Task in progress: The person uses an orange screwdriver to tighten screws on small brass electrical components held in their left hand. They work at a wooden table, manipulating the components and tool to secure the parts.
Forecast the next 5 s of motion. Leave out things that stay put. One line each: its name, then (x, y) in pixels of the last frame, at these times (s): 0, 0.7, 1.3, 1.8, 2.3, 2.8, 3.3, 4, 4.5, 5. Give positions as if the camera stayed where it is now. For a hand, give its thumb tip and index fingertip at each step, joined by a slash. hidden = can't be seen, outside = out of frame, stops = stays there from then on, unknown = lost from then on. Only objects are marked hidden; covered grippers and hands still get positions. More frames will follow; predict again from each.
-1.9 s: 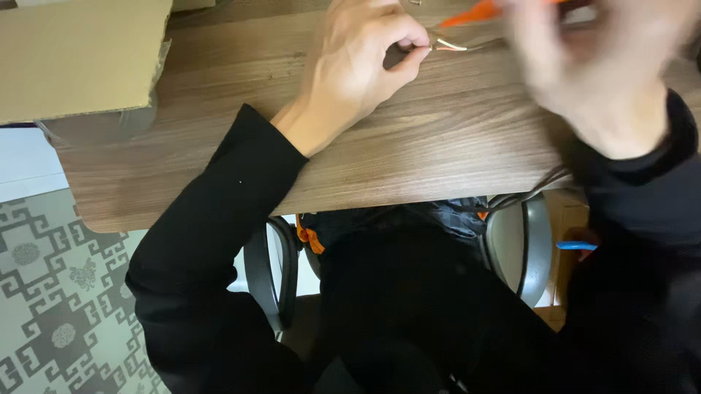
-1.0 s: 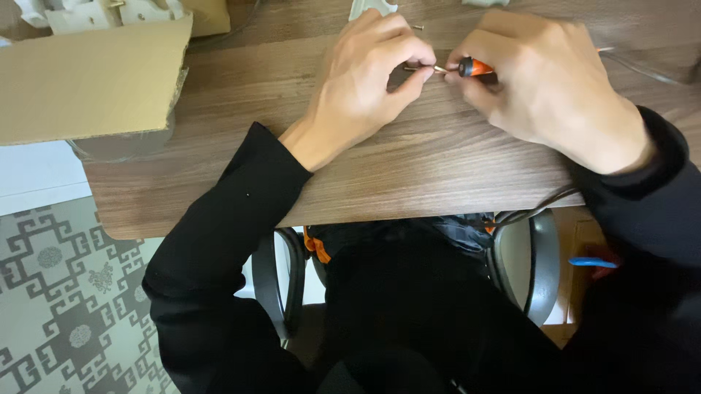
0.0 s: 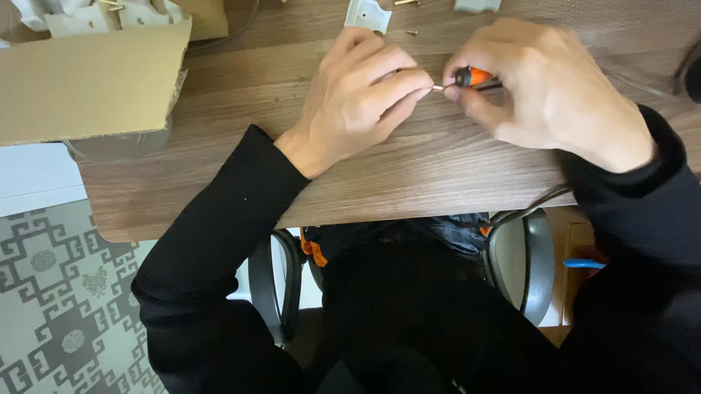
orange screwdriver: (487, 76) (492, 78) (489, 86) (486, 85) (490, 87) (489, 93) (490, 63) (497, 39) (479, 59) (481, 63)
brown two-wire cable: (449, 90) (453, 93) (451, 101) (448, 100) (450, 106) (450, 111) (449, 84) (448, 58) (433, 74) (432, 80)
brass plug pin: (406, 2) (406, 2) (406, 2) (406, 2) (406, 2) (406, 2) (406, 2) (407, 1) (407, 0) (390, 31)
left hand: (425, 74)/(422, 87) (424, 90)/(422, 70) (429, 86)/(422, 95) (417, 77)/(408, 96) (410, 107)/(403, 102) (409, 108)/(400, 110) (401, 57)/(400, 72) outside (403, 2)/outside (389, 35)/(402, 22)
right hand: (457, 89)/(454, 82) (463, 91)/(451, 91) (462, 98)/(450, 97) (457, 97)/(452, 98) (460, 102)/(449, 103) (460, 108)/(449, 108) (466, 82)/(452, 80) (448, 63)/(467, 54) (438, 80)/(449, 70) (433, 83)/(456, 71)

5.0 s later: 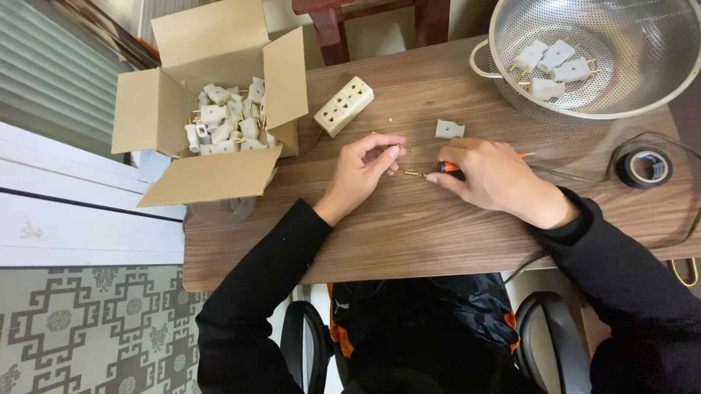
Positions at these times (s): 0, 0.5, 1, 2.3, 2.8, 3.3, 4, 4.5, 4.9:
orange screwdriver: (462, 165) (508, 126) (490, 140) (467, 153) (466, 152) (466, 150) (467, 146) (532, 144) (454, 175)
brown two-wire cable: (429, 176) (448, 176) stops
brass plug pin: (396, 147) (395, 145) (390, 146) (391, 152) (392, 150) (393, 150) (397, 153) (405, 157) (415, 165)
tiny brass screw: hidden hidden hidden (396, 153) (398, 151) (399, 150) (402, 153) (410, 159) (418, 164)
left hand: (396, 149)/(405, 142) (392, 149)/(398, 142) (394, 154)/(398, 146) (392, 159)/(398, 152) (393, 160)/(398, 149) (394, 159)/(399, 148) (399, 159)/(404, 154) (406, 163)/(412, 161) (418, 176)/(423, 169)
right hand: (431, 178)/(447, 171) (482, 138)/(477, 123) (514, 133)/(524, 130) (469, 153)/(484, 147) (477, 151)/(482, 144) (467, 149)/(492, 138) (468, 144)/(485, 131) (506, 133)/(508, 133) (419, 171)/(424, 160)

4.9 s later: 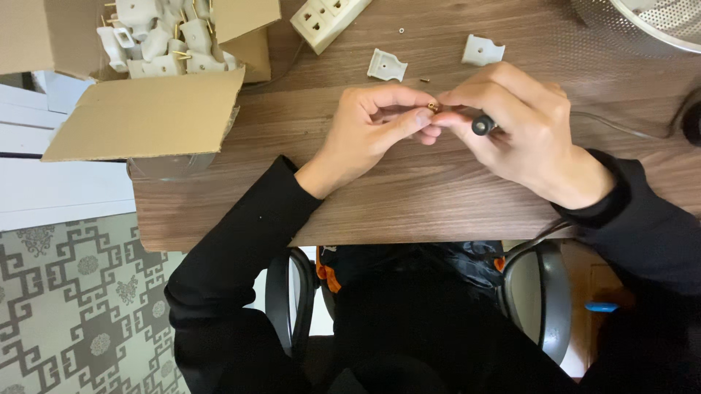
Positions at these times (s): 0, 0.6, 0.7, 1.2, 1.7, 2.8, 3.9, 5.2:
orange screwdriver: (485, 125) (488, 119) (497, 114) (495, 110) (490, 121) (524, 91) (485, 131) (478, 138)
brown two-wire cable: (473, 122) (473, 122) (473, 122) (473, 122) (473, 122) (473, 122) (440, 111) (437, 121)
brass plug pin: (433, 107) (434, 109) (435, 107) (436, 105) (438, 108) (421, 99) (425, 123) (428, 130)
tiny brass screw: (437, 106) (438, 107) (439, 105) (441, 104) hidden hidden (457, 88) (457, 88)
left hand: (434, 122)/(441, 111) (436, 124)/(439, 114) (438, 123)/(438, 118) (443, 126)/(442, 118) (441, 125)/(446, 121) (413, 103)/(422, 97) (418, 117)/(423, 118) (424, 125)/(426, 128)
right hand: (437, 116)/(444, 100) (440, 109)/(450, 104) (441, 104)/(451, 106) (440, 106)/(450, 105) (443, 107)/(451, 100) (466, 87)/(462, 80) (456, 114)/(454, 122) (444, 118)/(450, 128)

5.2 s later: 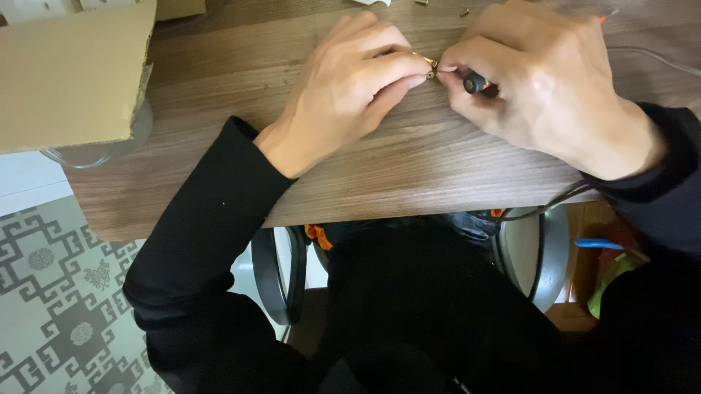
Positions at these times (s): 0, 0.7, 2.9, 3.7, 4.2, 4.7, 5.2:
orange screwdriver: (491, 83) (505, 69) hidden (474, 96) (471, 97) (478, 90) (482, 81)
left hand: (421, 68)/(424, 72) (420, 59)/(430, 60) (422, 85)/(416, 85) (419, 70)/(407, 86) (421, 70)/(406, 85) (418, 68)/(410, 83) (420, 61)/(405, 80)

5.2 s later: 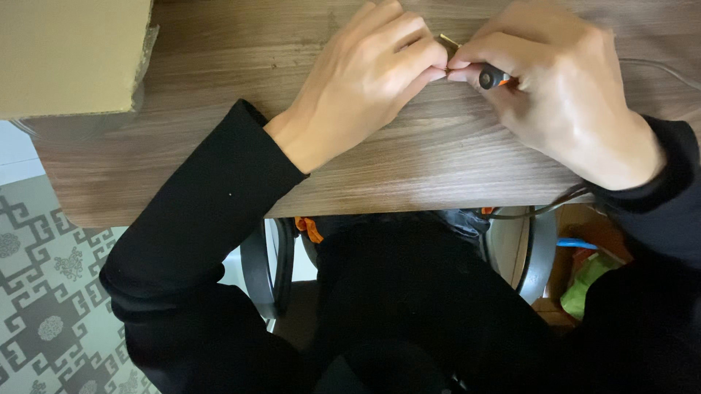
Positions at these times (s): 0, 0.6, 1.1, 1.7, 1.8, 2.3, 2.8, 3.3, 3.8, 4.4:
orange screwdriver: (499, 78) (502, 85) (501, 85) (637, 50) (600, 53) (574, 67) (565, 66) (557, 63) (551, 68) (543, 71)
right hand: (457, 59)/(458, 64) (454, 62)/(462, 65) (453, 64)/(460, 59) (658, 50)/(629, 37) (651, 29)/(601, 50) (544, 58)/(598, 25) (499, 105)/(583, 56) (498, 95)/(575, 54) (502, 88)/(573, 55) (480, 103)/(528, 68)

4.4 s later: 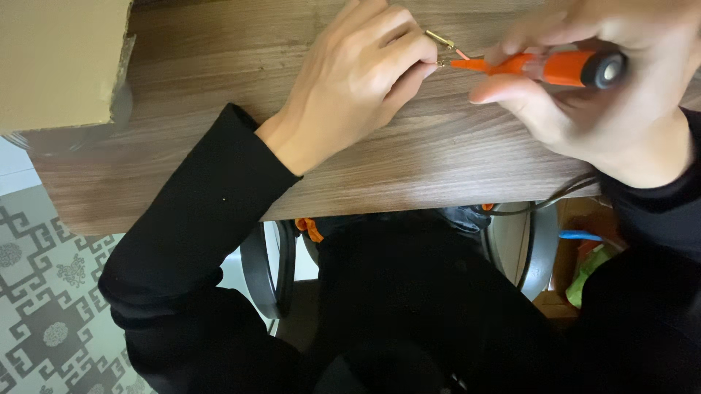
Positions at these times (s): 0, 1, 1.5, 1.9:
orange screwdriver: (530, 66) (521, 48) (518, 65) (524, 52)
right hand: (466, 100)/(515, 62) (495, 41)/(483, 42) (482, 60)/(506, 51) (476, 47)/(502, 56)

